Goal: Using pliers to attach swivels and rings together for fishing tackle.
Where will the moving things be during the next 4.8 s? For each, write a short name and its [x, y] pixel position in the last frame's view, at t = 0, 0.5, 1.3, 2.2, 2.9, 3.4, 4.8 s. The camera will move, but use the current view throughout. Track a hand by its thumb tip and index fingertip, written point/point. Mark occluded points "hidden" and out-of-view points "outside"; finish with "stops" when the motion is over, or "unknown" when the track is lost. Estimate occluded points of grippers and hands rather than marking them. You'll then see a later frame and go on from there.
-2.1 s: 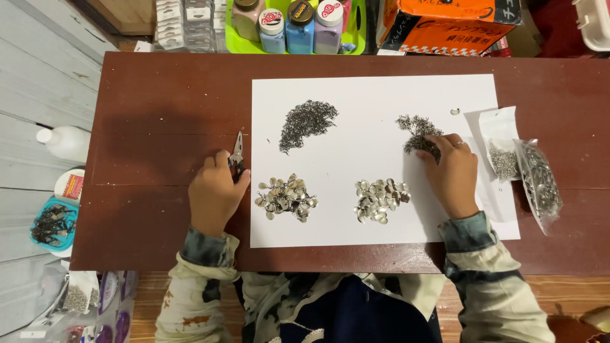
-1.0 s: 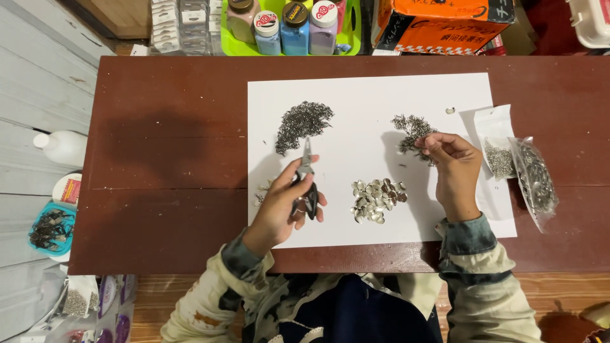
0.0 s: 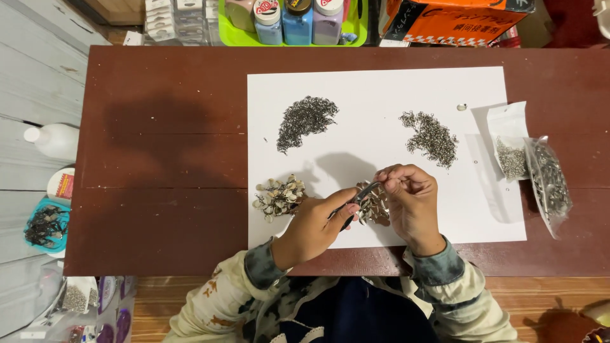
small dark swivel with ring: [379, 182] [380, 186] [378, 184] [376, 182] [368, 173] [370, 172] [385, 197]
left hand: [352, 206]/[365, 195] [352, 208]/[365, 192] [350, 207]/[362, 193] [351, 205]/[361, 192] [346, 198]/[358, 198] [345, 198]/[356, 198] [354, 213]/[366, 208]
right hand: [386, 180]/[390, 176] [377, 189]/[385, 187] [374, 189]/[382, 186] [373, 186]/[380, 182] [383, 200]/[387, 187] [383, 210]/[380, 202] [392, 199]/[396, 207]

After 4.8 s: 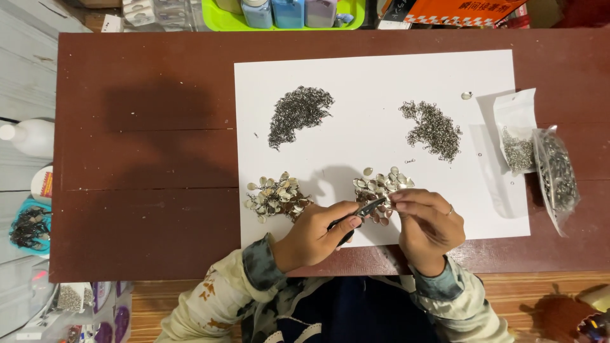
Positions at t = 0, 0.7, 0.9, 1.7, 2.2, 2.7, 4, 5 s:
black-handled pliers: [358, 214] [359, 218] [360, 217] [357, 213] [357, 214] [355, 212] [354, 202] [342, 200]
small dark swivel with ring: [385, 198] [386, 202] [386, 202] [383, 197] [385, 198] [384, 193] [384, 193] [370, 185]
silver oval spinner blade: [390, 200] [390, 201] [390, 201] [387, 196] [390, 199] [389, 193] [387, 197] [374, 191]
left hand: [352, 216]/[365, 211] [354, 220]/[367, 217] [356, 219]/[369, 216] [355, 216]/[367, 217] [354, 216]/[369, 213] [354, 215]/[365, 224] [339, 211]/[355, 195] [330, 207]/[339, 197]
right hand: [392, 200]/[397, 209] [389, 203]/[394, 216] [388, 202]/[390, 216] [390, 194]/[390, 210] [393, 193]/[393, 207] [391, 187]/[394, 198] [385, 185]/[386, 181] [372, 184]/[368, 184]

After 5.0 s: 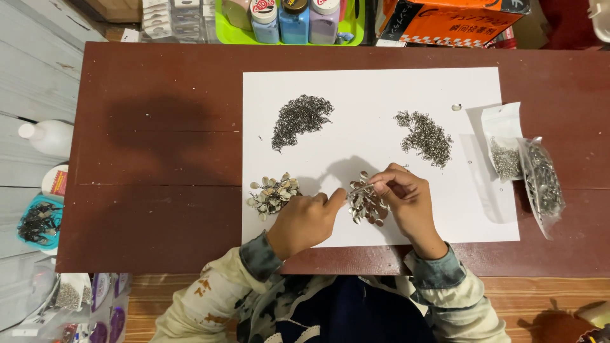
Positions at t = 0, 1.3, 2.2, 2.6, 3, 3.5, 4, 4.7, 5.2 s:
black-handled pliers: [344, 197] [346, 190] [347, 188] [341, 194] [328, 190] [285, 190] [285, 181] [330, 173] [407, 150]
small dark swivel with ring: [371, 184] [374, 179] [369, 178] [353, 191] [340, 191] [299, 193] hidden hidden hidden
silver oval spinner blade: [374, 190] [376, 186] [372, 185] [356, 196] [343, 193] [301, 199] hidden hidden hidden
left hand: [332, 203]/[341, 195] [333, 194]/[338, 190] [344, 197]/[348, 186] [350, 201]/[343, 198] [333, 198]/[320, 201] [286, 197]/[269, 206] [285, 188]/[271, 194] [337, 184]/[325, 185] [406, 160]/[398, 160]
right hand: [372, 183]/[368, 183] [374, 181]/[367, 178] [373, 181]/[368, 177] [355, 197]/[355, 196] [342, 191]/[341, 191] [301, 195]/[299, 194] [307, 188]/[303, 184] [418, 151]/[423, 140] [410, 160]/[410, 150]

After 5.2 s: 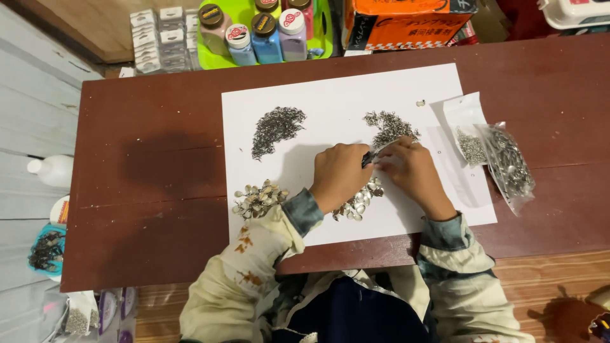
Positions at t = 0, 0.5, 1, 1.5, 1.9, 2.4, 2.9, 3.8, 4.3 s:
black-handled pliers: [370, 157] [365, 145] [352, 163] [340, 185] [344, 186] [345, 184] [345, 186] [334, 186] [334, 186]
small dark swivel with ring: hidden hidden [375, 157] [362, 168] [361, 168] [362, 169] [364, 171] [350, 165] [350, 165]
left hand: [369, 166]/[363, 167] [373, 151]/[362, 151] [355, 169]/[356, 173] [338, 189]/[345, 189] [340, 191]/[346, 187] [339, 192]/[346, 184] [341, 192]/[348, 189] [329, 189]/[338, 197] [328, 191]/[334, 197]
right hand: [379, 166]/[377, 157] [375, 164]/[377, 160] [374, 158]/[374, 157] [363, 167]/[366, 165] [361, 168]/[365, 168] [361, 172]/[366, 170] [362, 175]/[367, 171] [360, 177]/[365, 171] [365, 194]/[364, 182]

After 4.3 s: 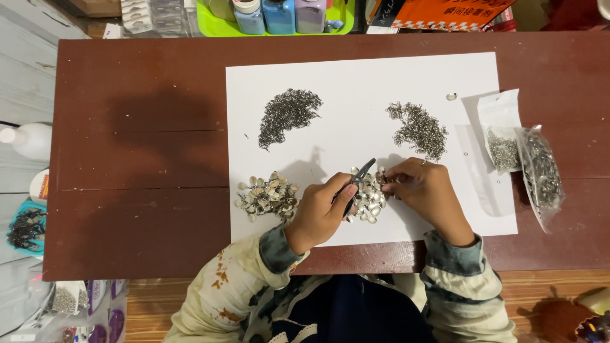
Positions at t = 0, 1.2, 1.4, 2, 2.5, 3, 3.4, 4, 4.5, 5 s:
black-handled pliers: [355, 181] [357, 183] [357, 183] [360, 183] [359, 183] [360, 187] [363, 195] [365, 199] stops
small dark swivel with ring: [375, 159] [379, 163] [380, 163] [382, 164] [383, 164] [385, 168] [389, 178] [391, 183] stops
silver oval spinner blade: hidden [389, 181] [395, 179] [392, 178] [391, 175] [393, 178] [394, 182] [396, 188] stops
left hand: [348, 186]/[354, 193] [352, 189]/[358, 194] [351, 191]/[357, 194] [353, 189]/[360, 193] [353, 191]/[359, 194] [354, 192]/[359, 199] [357, 196]/[363, 202] [362, 203]/[367, 211] stops
right hand: [384, 189]/[385, 176] [397, 173]/[396, 175] [399, 172]/[398, 166] [402, 167]/[398, 167] [398, 173]/[398, 163] [390, 176]/[397, 177] [397, 180]/[402, 184] [400, 182]/[403, 193] [402, 184]/[405, 194] [399, 181]/[399, 183]

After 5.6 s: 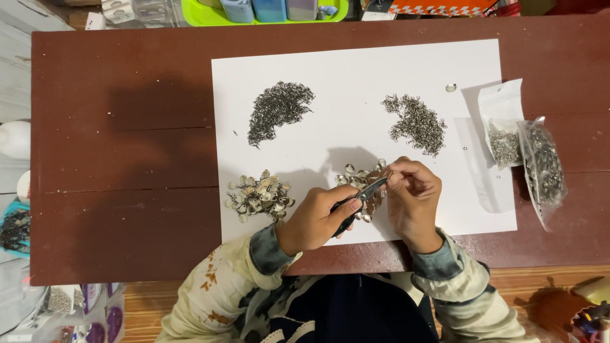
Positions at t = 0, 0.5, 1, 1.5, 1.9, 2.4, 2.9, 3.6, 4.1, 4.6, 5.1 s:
black-handled pliers: [360, 197] [360, 193] [359, 190] [356, 189] [352, 188] [352, 187] [352, 189] [349, 186] stops
left hand: [356, 201]/[363, 210] [354, 199]/[363, 198] [340, 196]/[357, 183] [339, 192]/[345, 183] [338, 198]/[353, 182] [334, 195]/[349, 182] [340, 197]/[351, 184] [335, 195]/[341, 186] stops
right hand: [391, 175]/[390, 168] [390, 174]/[391, 166] [392, 173]/[394, 166] [382, 176]/[380, 177] [380, 172]/[378, 176] [380, 173]/[379, 177] [381, 171]/[379, 175] [381, 178]/[374, 176] stops

